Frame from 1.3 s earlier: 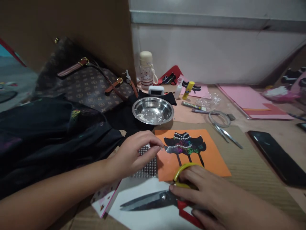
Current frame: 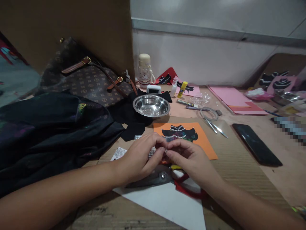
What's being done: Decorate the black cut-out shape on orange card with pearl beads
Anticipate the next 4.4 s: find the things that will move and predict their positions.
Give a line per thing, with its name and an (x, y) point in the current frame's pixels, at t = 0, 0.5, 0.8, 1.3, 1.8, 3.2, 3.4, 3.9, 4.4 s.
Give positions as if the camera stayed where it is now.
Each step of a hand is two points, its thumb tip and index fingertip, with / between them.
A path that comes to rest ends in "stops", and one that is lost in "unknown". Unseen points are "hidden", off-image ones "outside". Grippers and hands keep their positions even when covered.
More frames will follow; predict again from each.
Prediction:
small piece of pearl beads: (165, 149) (165, 147) (166, 146) (165, 146) (164, 146) (167, 144) (167, 145) (164, 142) (157, 130)
left hand: (162, 149)/(166, 150) (161, 146)/(164, 146) (162, 147)/(165, 147) (162, 147)/(164, 148) (160, 146)/(162, 146) (165, 146)/(166, 147) (164, 146)/(164, 148) (161, 144)/(162, 147) (156, 130)/(155, 133)
right hand: (165, 151)/(165, 150) (165, 148)/(165, 148) (166, 146)/(166, 147) (166, 147)/(166, 149) (167, 148)/(165, 150) (167, 144)/(169, 146) (167, 145)/(168, 147) (170, 142)/(167, 142) (190, 177)/(166, 168)

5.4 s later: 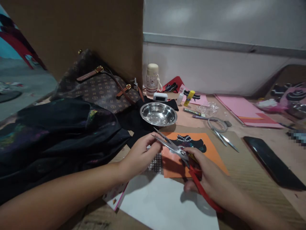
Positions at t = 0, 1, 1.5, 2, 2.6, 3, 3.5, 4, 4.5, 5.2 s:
scissors with red and yellow handles: (185, 158) (184, 159) (185, 158) (202, 149) (219, 140) stops
small piece of pearl beads: (160, 142) (161, 144) (161, 145) (168, 150) (174, 159) (179, 160) (180, 166) (182, 168) (197, 145) (194, 146)
left hand: (160, 141)/(166, 146) (160, 144)/(163, 148) (160, 144)/(163, 148) (166, 147)/(164, 154) (171, 159)/(172, 166) (179, 160)/(178, 168) (178, 165)/(176, 171) (179, 170)/(178, 172) (170, 186)/(182, 173) (172, 182)/(180, 173)
right hand: (184, 183)/(182, 151) (185, 174)/(179, 153) (186, 171)/(180, 153) unknown

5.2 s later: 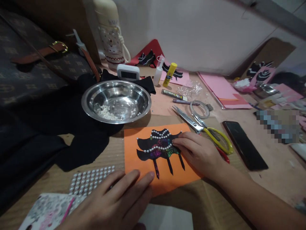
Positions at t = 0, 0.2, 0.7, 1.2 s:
left hand: (139, 209)/(152, 189) (132, 207)/(152, 189) (135, 204)/(151, 189) (148, 218)/(151, 190)
right hand: (178, 144)/(173, 144) (179, 144)/(173, 144) (182, 149)/(175, 147) (182, 149)/(174, 146)

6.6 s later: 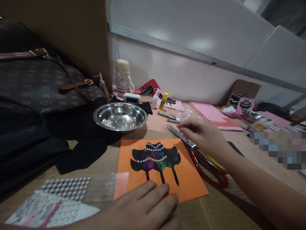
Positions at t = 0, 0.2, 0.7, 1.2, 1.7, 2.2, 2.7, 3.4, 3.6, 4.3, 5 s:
small piece of pearl beads: hidden (169, 151) (168, 154) (167, 156) (168, 156) (169, 157) (167, 156) (169, 156) (168, 157) (167, 156) (164, 158)
left hand: (171, 224)/(178, 212) (166, 219)/(174, 208) (165, 211)/(172, 205) (165, 213)/(169, 207) (166, 222)/(171, 207) (170, 229)/(173, 208) (172, 206)/(170, 189) (169, 208)/(172, 202) (169, 210)/(174, 203) (170, 220)/(174, 205) (168, 209)/(172, 203)
right hand: (181, 129)/(177, 129) (174, 150)/(169, 152) (171, 154)/(168, 156) (171, 156)/(168, 158) (173, 157)/(169, 158) (174, 160)/(167, 161) (176, 159)/(167, 160) (177, 155)/(171, 161) (176, 159)/(169, 163) (175, 161)/(166, 160) (171, 164)/(163, 160)

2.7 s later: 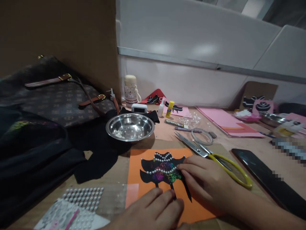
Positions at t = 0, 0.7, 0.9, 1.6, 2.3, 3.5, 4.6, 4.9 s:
left hand: (185, 226)/(182, 206) (182, 228)/(186, 221) outside/(187, 223) outside/(188, 225) (180, 229)/(185, 222) outside/(186, 226) (156, 177)/(154, 178) (154, 178)/(155, 174)
right hand: (186, 171)/(177, 172) (187, 166)/(182, 173) (186, 171)/(180, 175) (185, 174)/(176, 172) (182, 177)/(172, 172) (179, 185)/(172, 180) (175, 197)/(164, 171) (174, 205)/(160, 173)

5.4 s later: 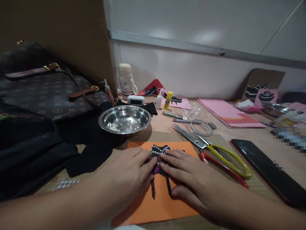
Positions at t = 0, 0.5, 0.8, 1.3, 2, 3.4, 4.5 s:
orange card with black cut-out: (164, 171) (164, 171) (167, 176) (172, 161) (178, 153) (180, 152) (179, 156)
left hand: (153, 170)/(156, 165) (152, 176)/(150, 145) (147, 164)/(150, 136) (143, 134)/(146, 108) (144, 129)/(147, 126) (153, 144)/(153, 137) (152, 144)/(154, 136)
right hand: (170, 193)/(157, 165) (180, 173)/(171, 155) (186, 147)/(182, 136) (205, 145)/(192, 136) (206, 148)/(193, 143) (203, 149)/(193, 145) (204, 153)/(194, 149)

